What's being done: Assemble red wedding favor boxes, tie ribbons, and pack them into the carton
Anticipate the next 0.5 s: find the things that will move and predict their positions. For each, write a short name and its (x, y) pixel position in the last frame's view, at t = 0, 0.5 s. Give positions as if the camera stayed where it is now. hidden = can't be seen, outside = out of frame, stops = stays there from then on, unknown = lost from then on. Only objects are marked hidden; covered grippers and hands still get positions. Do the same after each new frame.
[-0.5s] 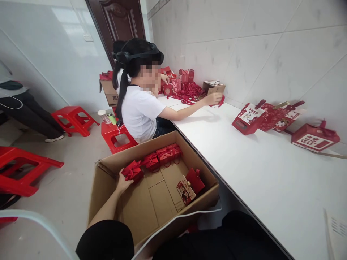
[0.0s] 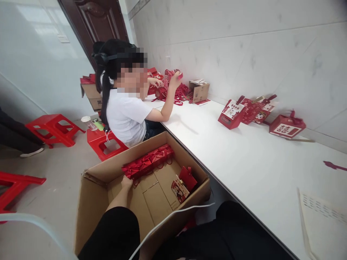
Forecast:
red favor box with ribbon: (135, 173) (153, 164)

